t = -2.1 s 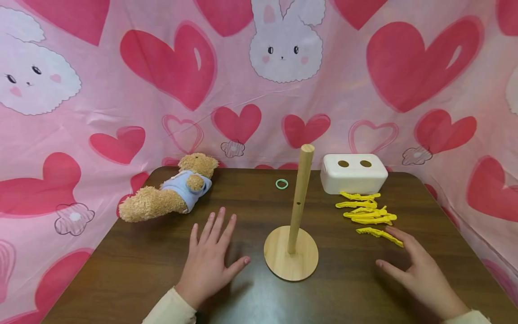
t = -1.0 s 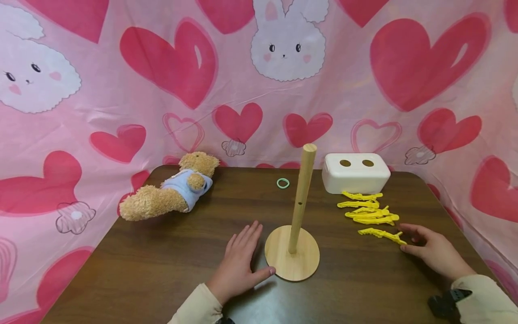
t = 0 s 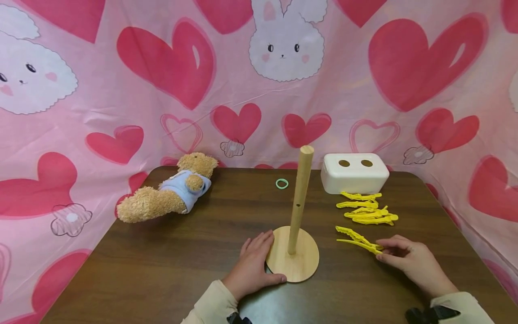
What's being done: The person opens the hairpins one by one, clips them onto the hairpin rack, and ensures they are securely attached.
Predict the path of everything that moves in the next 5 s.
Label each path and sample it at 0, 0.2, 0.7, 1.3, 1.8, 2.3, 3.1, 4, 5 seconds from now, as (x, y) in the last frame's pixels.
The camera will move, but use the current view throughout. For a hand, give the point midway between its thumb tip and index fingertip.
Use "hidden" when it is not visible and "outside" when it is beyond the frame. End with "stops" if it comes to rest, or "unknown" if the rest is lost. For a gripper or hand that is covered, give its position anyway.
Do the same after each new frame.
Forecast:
yellow hair clip: (360, 241) (351, 245) (328, 249) (312, 251) (299, 251) stops
right hand: (378, 252) (367, 254) (345, 259) (328, 259) (314, 258) (312, 256) (360, 220) (395, 222) (384, 236)

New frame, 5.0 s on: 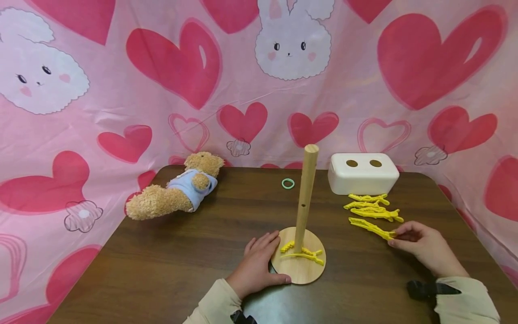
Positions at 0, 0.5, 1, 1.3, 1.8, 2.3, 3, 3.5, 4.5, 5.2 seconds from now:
yellow hair clip: (372, 228) (357, 230) (339, 236) (330, 239) (321, 243) (311, 244) (302, 246) (303, 242) stops
right hand: (393, 239) (377, 239) (359, 243) (351, 247) (341, 250) (331, 252) (320, 253) (321, 247) (377, 213) (398, 215)

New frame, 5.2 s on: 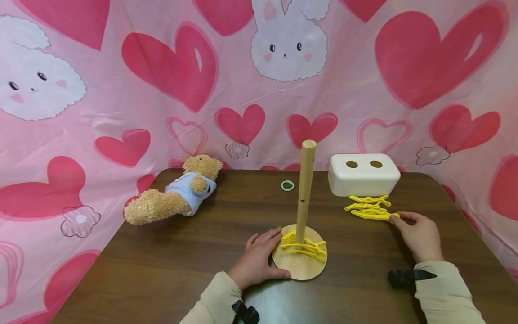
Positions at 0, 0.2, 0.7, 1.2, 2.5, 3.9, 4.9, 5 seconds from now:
yellow hair clip: (373, 215) (371, 214) (364, 223) (362, 226) (324, 230) (304, 240) stops
right hand: (400, 217) (396, 221) (385, 230) (378, 234) (341, 238) (320, 247) (330, 237) (336, 232)

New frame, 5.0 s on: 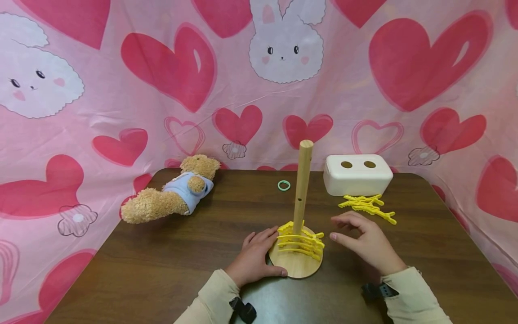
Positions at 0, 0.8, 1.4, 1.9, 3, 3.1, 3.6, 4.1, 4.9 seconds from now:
yellow hair clip: (374, 211) (374, 211) (374, 211) (371, 212) (349, 211) (346, 211) (335, 214) (326, 221) (304, 227)
right hand: (332, 229) (368, 210) (393, 214) (391, 221) (369, 219) (366, 220) (356, 223) (346, 228) (326, 235)

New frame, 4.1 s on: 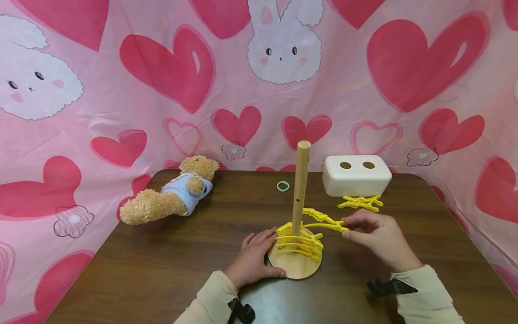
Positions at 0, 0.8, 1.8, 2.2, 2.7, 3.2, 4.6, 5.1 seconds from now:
yellow hair clip: (325, 221) (303, 228) stops
right hand: (344, 228) (324, 236) (319, 236) (324, 230) (338, 219) (360, 209) (373, 216) (368, 212)

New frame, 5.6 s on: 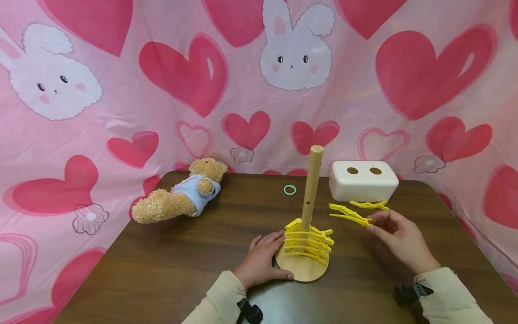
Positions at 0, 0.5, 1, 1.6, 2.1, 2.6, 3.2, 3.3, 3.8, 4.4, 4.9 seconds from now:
yellow hair clip: (351, 215) (347, 218) (335, 221) (319, 223) (311, 225) stops
right hand: (372, 225) (370, 230) (359, 234) (341, 232) (333, 233) (332, 233) (333, 229) (333, 230) (333, 230) (350, 216) (365, 205)

